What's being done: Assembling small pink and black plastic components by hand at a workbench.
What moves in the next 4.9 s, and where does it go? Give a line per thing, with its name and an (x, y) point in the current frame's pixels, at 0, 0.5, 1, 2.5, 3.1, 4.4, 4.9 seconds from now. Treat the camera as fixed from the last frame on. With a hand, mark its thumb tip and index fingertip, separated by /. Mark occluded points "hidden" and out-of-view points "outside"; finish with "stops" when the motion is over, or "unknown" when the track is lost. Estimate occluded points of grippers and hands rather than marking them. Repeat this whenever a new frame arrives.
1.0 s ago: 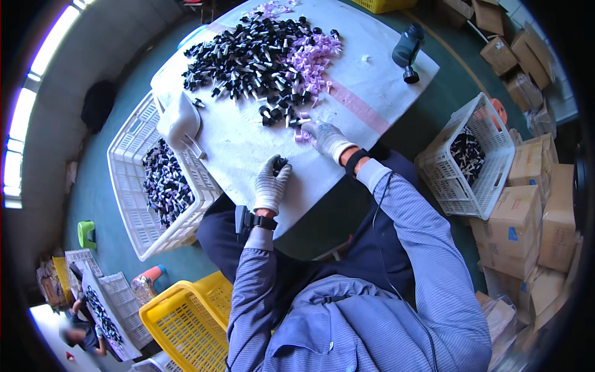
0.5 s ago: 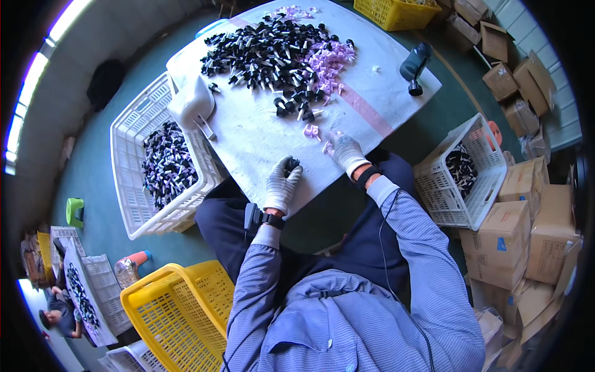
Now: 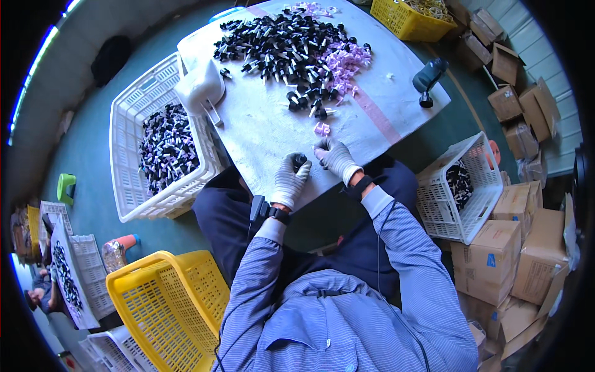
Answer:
pink plastic pump head: (324, 144) (301, 148) (304, 156) hidden (298, 156) hidden hidden
black plastic pump collar with white stem: hidden hidden hidden hidden hidden (299, 151) (280, 158)
left hand: (307, 164)/(297, 157) (306, 164)/(299, 156) (307, 168)/(299, 156) (307, 185)/(305, 166) (305, 167)/(296, 158) (302, 149)/(305, 149) (290, 156)/(288, 154)
right hand: (313, 150)/(314, 150) (300, 149)/(298, 142) (304, 158)/(304, 149) (268, 158)/(281, 165) (306, 136)/(307, 135) (313, 151)/(315, 150) (318, 127)/(325, 126)

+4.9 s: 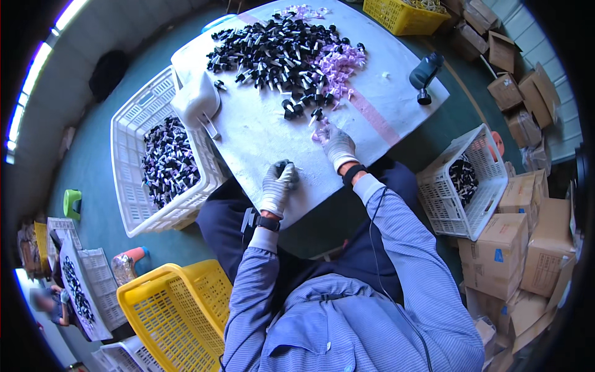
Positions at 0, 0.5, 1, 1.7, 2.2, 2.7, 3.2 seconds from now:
black plastic pump collar with white stem: (281, 167) (282, 168) (282, 169) (286, 168) (300, 167) stops
pink plastic pump head: hidden hidden (316, 146) (317, 155) (310, 155) (303, 156) (301, 158)
left hand: (290, 165)/(288, 162) (293, 167)/(290, 163) (293, 167)/(290, 164) (297, 167)/(292, 162) (309, 171)/(301, 161) stops
right hand: (317, 134)/(324, 132) (321, 144)/(325, 142) (316, 149)/(321, 146) (316, 151)/(321, 147) (314, 158)/(310, 151) (310, 160)/(304, 150) (308, 161)/(302, 152)

